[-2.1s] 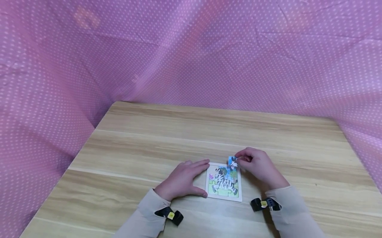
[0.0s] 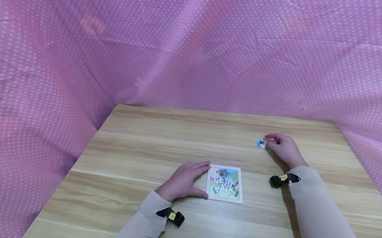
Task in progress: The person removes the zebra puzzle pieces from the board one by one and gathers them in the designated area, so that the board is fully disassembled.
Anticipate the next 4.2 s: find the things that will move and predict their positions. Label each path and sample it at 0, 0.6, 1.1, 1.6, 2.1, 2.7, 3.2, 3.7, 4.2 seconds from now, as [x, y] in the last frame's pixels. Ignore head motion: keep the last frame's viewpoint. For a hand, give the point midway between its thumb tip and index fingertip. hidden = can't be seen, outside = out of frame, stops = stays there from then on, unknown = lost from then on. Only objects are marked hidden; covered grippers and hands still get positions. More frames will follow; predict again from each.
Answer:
right hand: [263, 140] [264, 144] [247, 149] [227, 164] [216, 175] stops

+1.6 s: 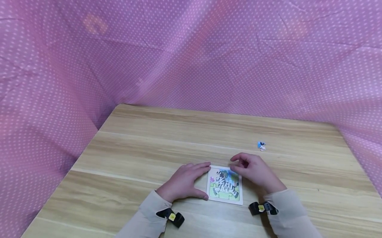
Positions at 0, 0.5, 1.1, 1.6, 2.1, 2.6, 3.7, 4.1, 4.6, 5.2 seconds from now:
puzzle piece with zebra mane: [224, 173] [224, 173] [224, 173] [224, 173] [224, 173] [224, 173] [224, 173] [224, 171] [229, 166] [243, 159]
right hand: [228, 164] [217, 174] [214, 176] [214, 176] [215, 176] [216, 175] [221, 172] [224, 170] [230, 166] [244, 157]

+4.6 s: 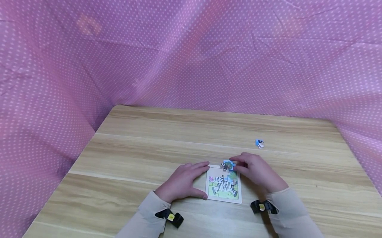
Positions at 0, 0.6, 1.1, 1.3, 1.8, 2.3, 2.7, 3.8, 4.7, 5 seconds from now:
puzzle piece with zebra mane: [227, 165] [241, 158] [252, 153] [255, 153] [263, 148] [269, 146] stops
right hand: [229, 165] [242, 156] [253, 151] [256, 150] [265, 146] [271, 143] [274, 141] [273, 143] [244, 157] [232, 167]

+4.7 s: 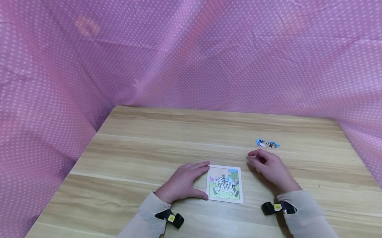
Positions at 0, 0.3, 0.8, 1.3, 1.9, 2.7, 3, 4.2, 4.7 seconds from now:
right hand: [245, 157] [233, 167] [225, 179] [225, 179] [225, 179] [230, 173] stops

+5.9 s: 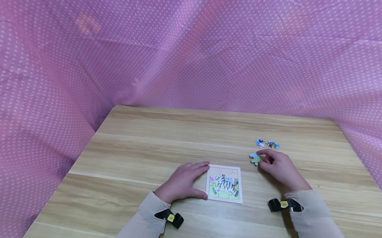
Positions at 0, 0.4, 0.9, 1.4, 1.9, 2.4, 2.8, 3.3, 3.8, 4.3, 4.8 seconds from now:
puzzle piece with tree and sky: [255, 159] [262, 156] [269, 154] [277, 151] [284, 150] [285, 147] stops
right hand: [255, 157] [262, 155] [269, 153] [277, 151] [284, 148] [285, 147] [283, 147] [285, 145] [290, 145] [291, 145] [283, 142]

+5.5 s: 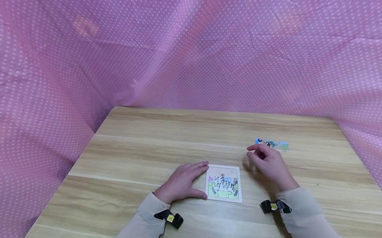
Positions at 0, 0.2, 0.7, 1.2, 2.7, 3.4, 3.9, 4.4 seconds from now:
puzzle piece with pink zebra muzzle: [213, 179] [213, 179] [213, 179] [213, 179] [213, 179] [215, 175] [230, 164] [249, 157]
right hand: [244, 151] [236, 157] [219, 171] [212, 181] [214, 179] [217, 174] [231, 163] [251, 157]

